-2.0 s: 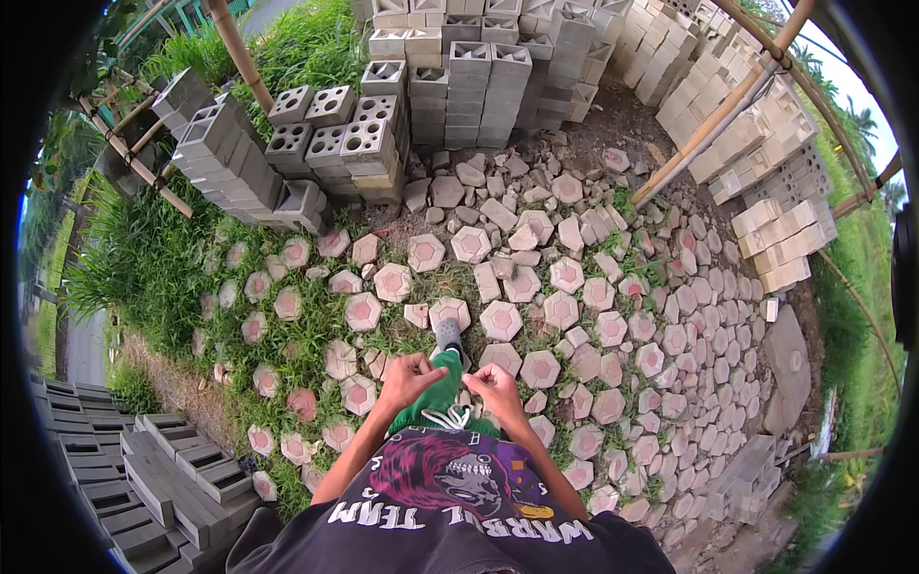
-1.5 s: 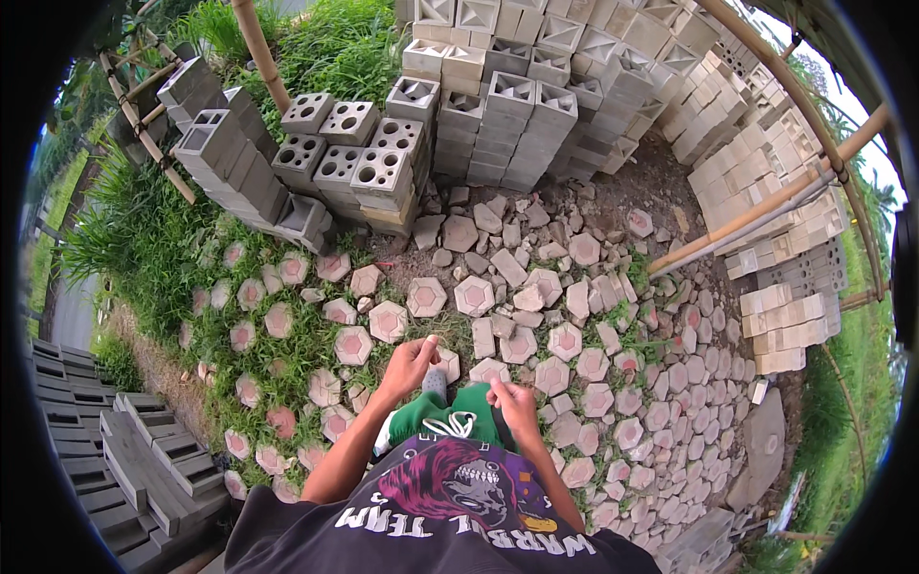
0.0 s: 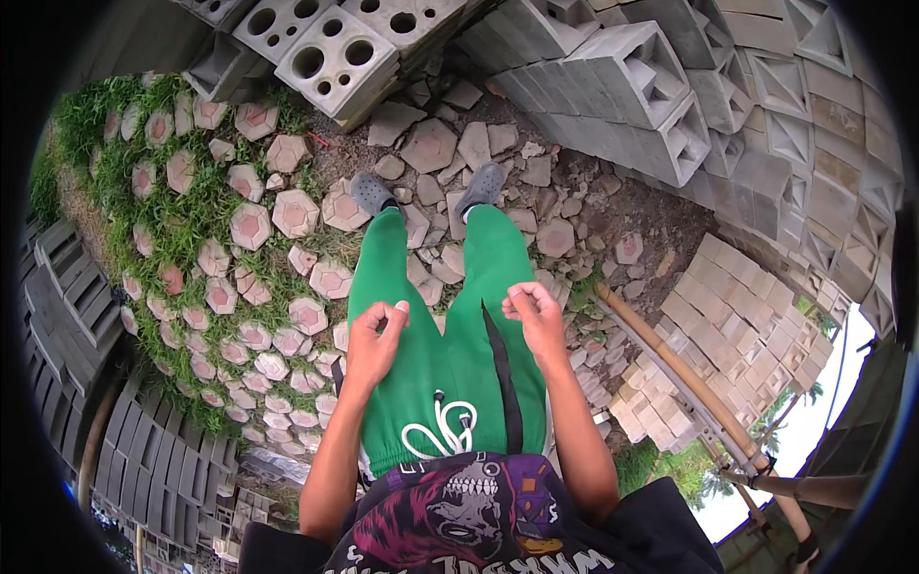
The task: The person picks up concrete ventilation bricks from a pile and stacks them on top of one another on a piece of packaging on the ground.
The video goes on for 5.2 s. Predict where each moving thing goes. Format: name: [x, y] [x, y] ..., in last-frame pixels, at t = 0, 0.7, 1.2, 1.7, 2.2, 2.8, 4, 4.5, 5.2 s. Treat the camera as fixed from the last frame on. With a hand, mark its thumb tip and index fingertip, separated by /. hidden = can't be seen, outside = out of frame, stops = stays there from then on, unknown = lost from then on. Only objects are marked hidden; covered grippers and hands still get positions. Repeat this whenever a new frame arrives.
gray concrete ventilation brick: [645, 75] [641, 71] [629, 73] [626, 79] [551, 157] [417, 275] [222, 422] [209, 442] [239, 497]
left hand: [403, 308]/[397, 331] [633, 83]/[576, 76] [630, 84]/[583, 83] [600, 89]/[594, 89] [489, 169]/[503, 154] unknown
right hand: [515, 289]/[511, 293] [677, 104]/[681, 100] [655, 55]/[665, 50] [662, 66]/[671, 59] [598, 144]/[612, 137] [447, 182]/[427, 217] [191, 363]/[196, 365] [178, 388]/[185, 388] [206, 462]/[217, 463]

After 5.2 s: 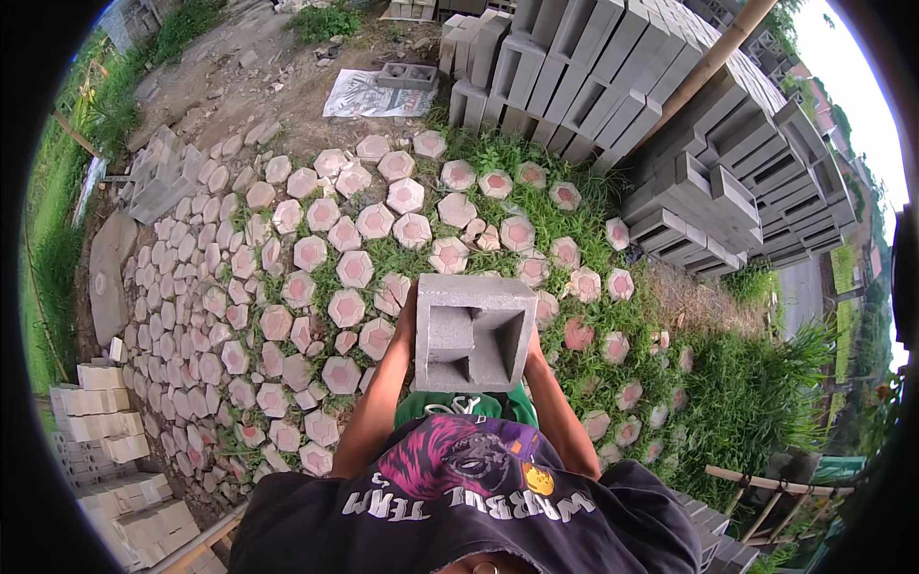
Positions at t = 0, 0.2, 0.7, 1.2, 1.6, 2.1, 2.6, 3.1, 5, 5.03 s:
gray concrete ventilation brick: [474, 334] [456, 305] [453, 217] [422, 141] [386, 104] [352, 71] [343, 37] [341, 23] [360, 79] [361, 79]
right hand: [523, 306]/[504, 302] [499, 270]/[478, 271] [488, 183]/[466, 195] [456, 121]/[439, 128] [419, 82]/[405, 96] [378, 55]/[366, 65] [367, 20]/[354, 29] [367, 14]/[357, 20] [366, 79]/[371, 86] [367, 79]/[371, 86]

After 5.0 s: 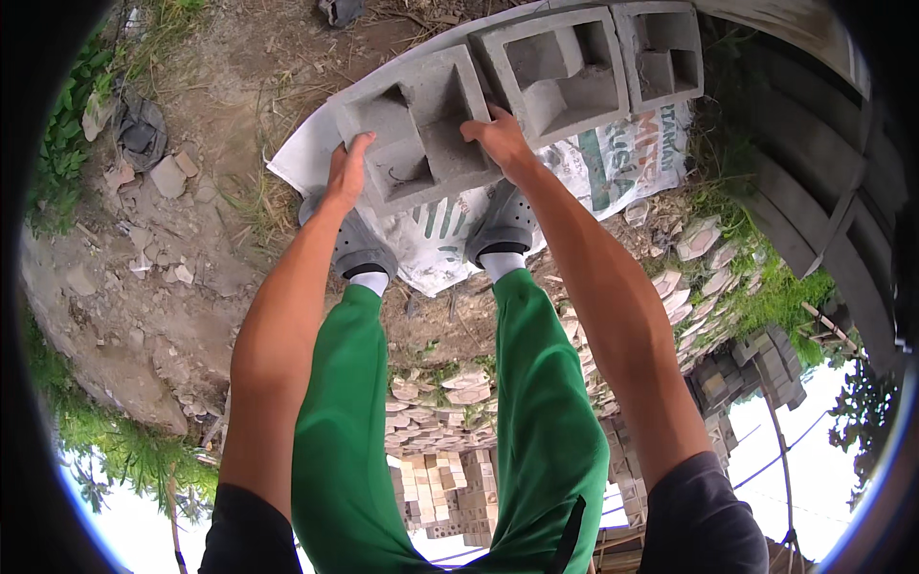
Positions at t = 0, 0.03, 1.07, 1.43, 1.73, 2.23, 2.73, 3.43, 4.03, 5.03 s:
gray concrete ventilation brick: [416, 129] [421, 126] [433, 132] [432, 133] [431, 133] [445, 125] [441, 120] [435, 120] [427, 126] [427, 126]
left hand: [372, 131]/[373, 137] [373, 129]/[374, 136] [380, 110]/[392, 77] [378, 106]/[394, 74] [381, 103]/[392, 76] [388, 101]/[395, 75] [389, 97]/[394, 67] [389, 97]/[387, 68] [448, 325]/[442, 318] unknown
right hand: [466, 131]/[473, 111] [469, 129]/[473, 112] [444, 172]/[453, 169] [464, 159]/[460, 168] [473, 153]/[479, 159] [489, 144]/[498, 153] [491, 138]/[504, 149] [483, 137]/[495, 148] [464, 290]/[450, 301] unknown

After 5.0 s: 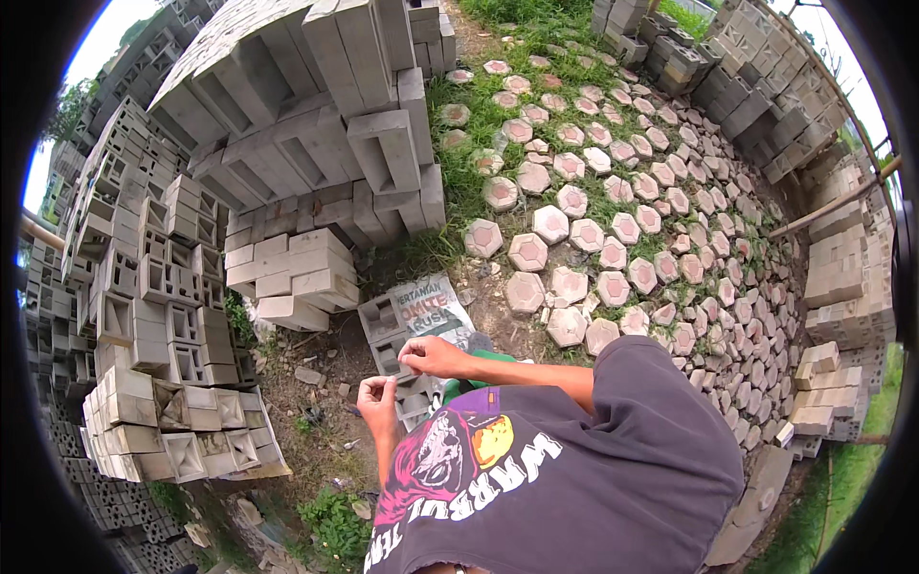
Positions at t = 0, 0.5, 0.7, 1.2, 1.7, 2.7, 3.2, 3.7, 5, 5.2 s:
left hand: [391, 376]/[387, 380] [490, 236]/[473, 251] [529, 222]/[518, 236] [554, 122]/[552, 122] [600, 72]/[596, 82] [684, 68]/[681, 77] [699, 52]/[699, 61] [713, 60]/[714, 68] [740, 74]/[740, 78] [740, 81]/[739, 86]
right hand: [406, 358]/[405, 358] [545, 239]/[543, 258] [560, 241]/[558, 250] [583, 119]/[574, 127] [611, 100]/[603, 110] [692, 84]/[691, 89] [712, 76]/[708, 78] [728, 77]/[727, 81] [759, 87]/[758, 89] [763, 93]/[763, 96]

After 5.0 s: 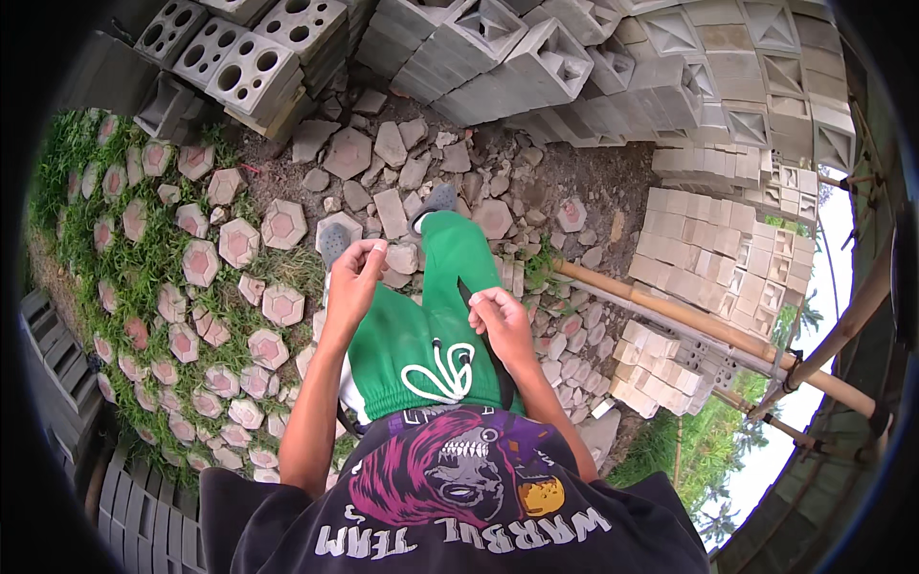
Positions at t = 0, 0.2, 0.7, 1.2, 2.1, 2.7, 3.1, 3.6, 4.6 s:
gray concrete ventilation brick with square recesses: [554, 62] [554, 62] [554, 62] [550, 63] [539, 82] [531, 160] [475, 198] [342, 251] [212, 482]
left hand: [383, 244]/[387, 246] [400, 224]/[402, 227] [516, 72]/[501, 90] [510, 54]/[513, 56] [494, 70]/[503, 72] [478, 170]/[485, 173] [426, 223]/[444, 232] [314, 310]/[329, 282] [267, 503]/[241, 474]
right hand: [478, 296]/[473, 302] [527, 214]/[523, 218] [596, 79]/[586, 86] [592, 64]/[575, 64] [578, 79]/[563, 76] [566, 134]/[539, 139] [492, 141]/[475, 157] [294, 149]/[298, 195] [159, 481]/[180, 468]

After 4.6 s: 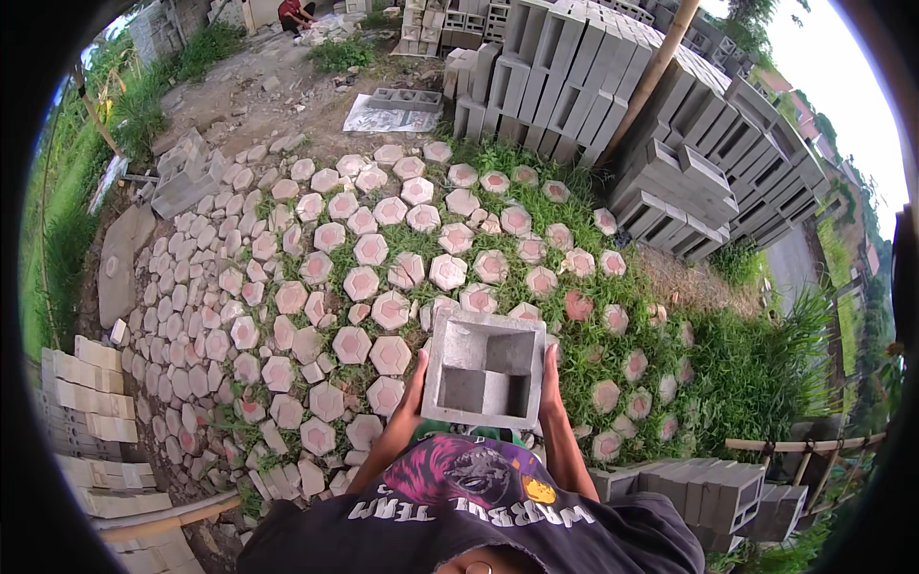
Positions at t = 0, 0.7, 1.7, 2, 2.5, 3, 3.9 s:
gray concrete ventilation brick with square recesses: [485, 369] [452, 212] [431, 99] [417, 80] [382, 62] [349, 47] [340, 48]
left hand: [421, 357]/[452, 365] [395, 199]/[425, 210] [399, 86]/[415, 96] [387, 75]/[400, 82] [364, 54]/[366, 70] [340, 44]/[338, 52] [328, 44]/[330, 48]
right hand: [552, 347]/[524, 342] [498, 183]/[478, 194] [456, 82]/[448, 93] [435, 61]/[430, 72] [397, 42]/[397, 51] [362, 28]/[366, 38] [355, 36]/[361, 45]

